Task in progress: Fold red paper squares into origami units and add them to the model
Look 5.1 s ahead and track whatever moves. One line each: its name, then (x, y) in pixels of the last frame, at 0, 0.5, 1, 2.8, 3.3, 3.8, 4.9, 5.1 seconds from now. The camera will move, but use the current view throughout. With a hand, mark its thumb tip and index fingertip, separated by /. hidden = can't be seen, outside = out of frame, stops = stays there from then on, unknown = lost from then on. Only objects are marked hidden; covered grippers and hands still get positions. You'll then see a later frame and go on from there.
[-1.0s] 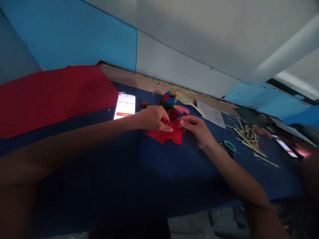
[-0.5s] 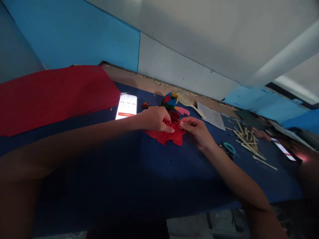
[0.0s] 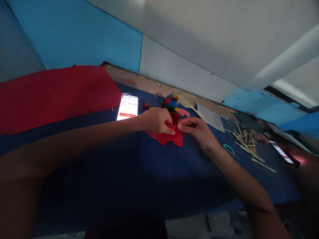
red dome-shaped origami model: hidden hidden hidden (194, 86) (181, 94) (173, 101) stops
left hand: (175, 134)/(161, 130) (174, 137)/(161, 132) (173, 139)/(164, 135) (189, 75)/(188, 80) (174, 92)/(168, 84) (167, 100)/(161, 93) (164, 112)/(161, 104) (169, 125)/(167, 126)
right hand: (177, 126)/(178, 125) (176, 129)/(175, 127) (176, 135)/(175, 128) unknown

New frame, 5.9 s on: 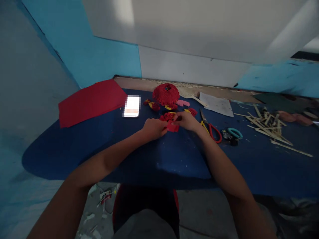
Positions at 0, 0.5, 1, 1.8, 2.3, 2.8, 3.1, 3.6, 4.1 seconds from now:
small red paper square: (171, 124) (170, 119) (167, 118) stops
left hand: (167, 130)/(164, 129) (168, 124)/(168, 121) (164, 118)/(165, 118) (169, 120)/(167, 118) (168, 119)/(167, 119) (168, 118)/(166, 120) (168, 113)/(166, 119) (165, 114)/(163, 118) (165, 115)/(166, 117)
right hand: (173, 124)/(174, 123) (174, 117)/(172, 118) (173, 124)/(166, 118) (168, 117)/(168, 117) (168, 115)/(167, 118) (169, 112)/(169, 116) (168, 117)/(174, 113) (166, 120)/(163, 121) (168, 119)/(168, 120)

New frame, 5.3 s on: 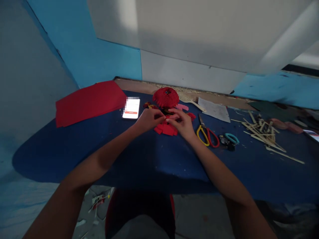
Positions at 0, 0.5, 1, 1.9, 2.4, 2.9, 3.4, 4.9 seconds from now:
left hand: (165, 118)/(164, 120) (167, 116)/(164, 118) (165, 117)/(163, 117) (165, 116)/(167, 120) (165, 117)/(166, 121) (164, 124)/(164, 128) (163, 115)/(164, 118) (170, 116)/(169, 124)
right hand: (167, 120)/(167, 114) (168, 121)/(166, 114) (170, 118)/(169, 114) (171, 121)/(165, 121) (170, 122)/(166, 121) (168, 124)/(168, 120) (168, 121)/(167, 120) (172, 118)/(170, 118)

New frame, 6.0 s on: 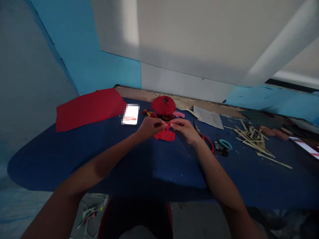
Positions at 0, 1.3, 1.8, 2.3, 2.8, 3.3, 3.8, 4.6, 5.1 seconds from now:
right hand: (170, 125)/(169, 124) (167, 129)/(163, 125) (167, 126)/(165, 124) (170, 122)/(170, 122) (167, 126)/(170, 123) (166, 126)/(167, 125) (168, 125)/(167, 125) (165, 127)/(165, 124) (167, 127)/(165, 127)

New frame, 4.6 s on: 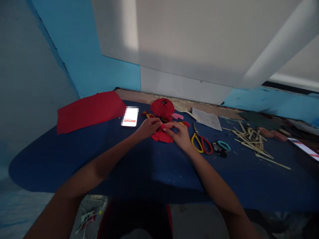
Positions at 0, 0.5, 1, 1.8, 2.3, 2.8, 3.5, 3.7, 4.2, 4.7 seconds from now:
left hand: (162, 123)/(160, 129) (165, 130)/(162, 133) (162, 139)/(160, 142) (128, 109)/(132, 109) (129, 109)/(132, 111) (134, 107)/(136, 103) (152, 139)/(154, 142) (157, 135)/(159, 138) (158, 130)/(158, 131) (158, 137)/(156, 137)
right hand: (164, 129)/(164, 126) (166, 129)/(164, 129) (166, 138)/(162, 138) (171, 136)/(170, 133) (174, 133)/(173, 131) (177, 131)/(178, 131) (163, 139)/(163, 135) (166, 136)/(166, 136) (163, 130)/(163, 129) (162, 135)/(160, 136)

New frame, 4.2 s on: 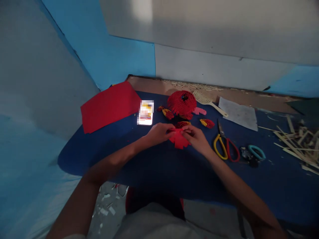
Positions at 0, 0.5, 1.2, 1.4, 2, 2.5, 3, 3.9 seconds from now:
small red paper square: (177, 133) (175, 136) (177, 138) (177, 138) (178, 140) (178, 137) stops
left hand: (175, 133)/(176, 132) (175, 141)/(173, 139) (176, 139)/(177, 138) (176, 140)/(178, 139) (179, 143)/(176, 145) (177, 138)/(177, 141) (177, 136)/(176, 137) (178, 139)/(177, 137)
right hand: (182, 132)/(181, 131) (180, 141)/(178, 140) (178, 136)/(178, 136) (178, 136)/(179, 136) (180, 139)/(178, 141) (181, 138)/(182, 132) (179, 144)/(176, 142) (180, 138)/(178, 137)

